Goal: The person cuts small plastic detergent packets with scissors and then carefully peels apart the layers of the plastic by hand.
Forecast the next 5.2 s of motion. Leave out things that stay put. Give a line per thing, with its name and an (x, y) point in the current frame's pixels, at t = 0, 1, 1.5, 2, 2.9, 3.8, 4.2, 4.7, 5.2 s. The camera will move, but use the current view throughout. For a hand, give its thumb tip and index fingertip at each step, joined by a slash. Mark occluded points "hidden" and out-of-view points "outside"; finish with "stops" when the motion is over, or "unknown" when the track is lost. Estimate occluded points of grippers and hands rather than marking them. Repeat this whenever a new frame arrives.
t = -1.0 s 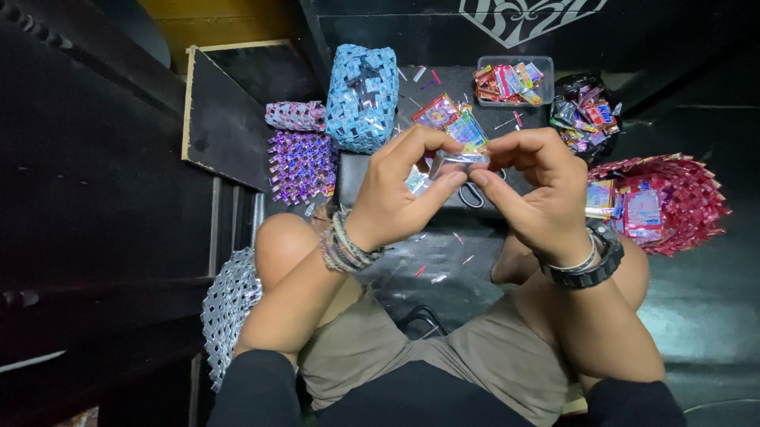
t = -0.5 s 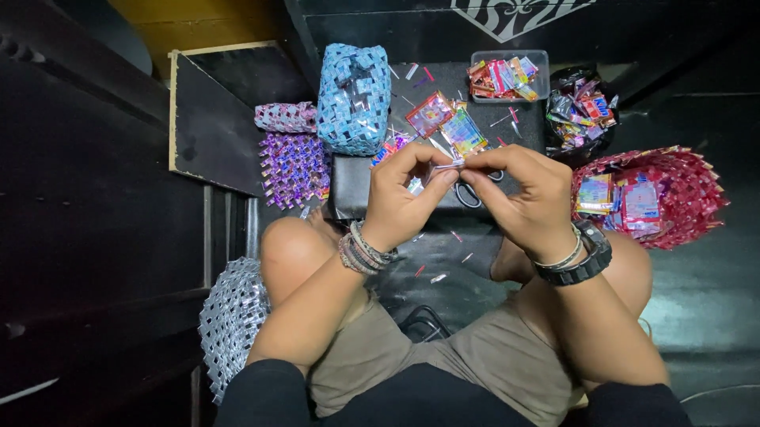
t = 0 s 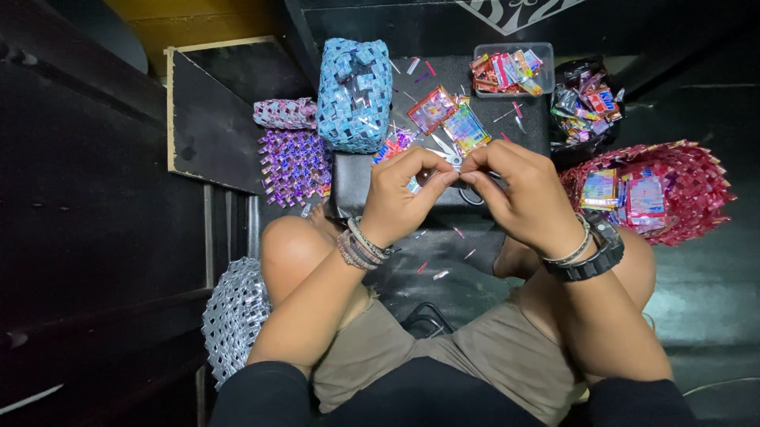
small silvery plastic packet piece: (455, 171) (462, 172) (455, 177) (460, 154) (447, 158) (448, 152) (444, 154) (445, 132) (454, 149)
left hand: (454, 173)/(450, 171) (459, 179)/(442, 182) (456, 186)/(438, 181) (451, 167)/(445, 151) (440, 155)/(439, 148) (431, 149)/(431, 146) (429, 150)/(429, 145) (450, 160)/(447, 148) (440, 158)/(449, 139)
right hand: (468, 172)/(467, 173) (471, 179)/(464, 160) (465, 178)/(477, 188) (471, 161)/(476, 137) (460, 148)/(453, 151) (470, 136)/(459, 138) (457, 147)/(459, 141) (448, 157)/(449, 133) (468, 163)/(459, 133)

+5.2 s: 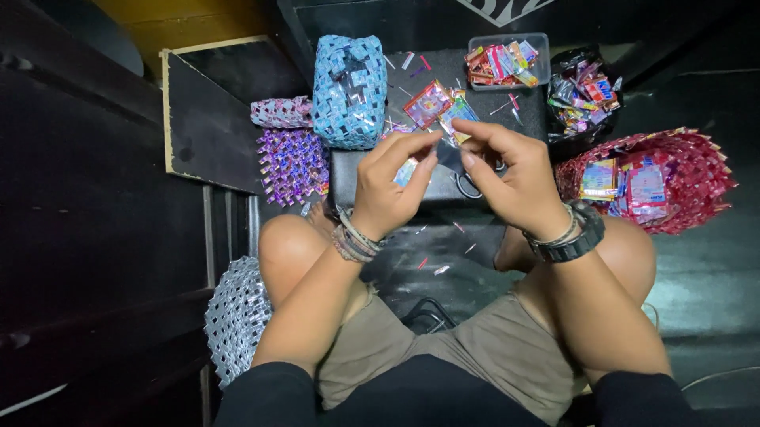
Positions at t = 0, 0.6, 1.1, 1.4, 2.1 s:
small silvery plastic packet piece: (448, 145) (455, 164) (454, 163) (451, 161) (445, 149)
left hand: (434, 154)/(442, 135) (435, 159)/(446, 159) (442, 158)/(447, 161) (441, 155)/(441, 158) (442, 153)/(441, 146)

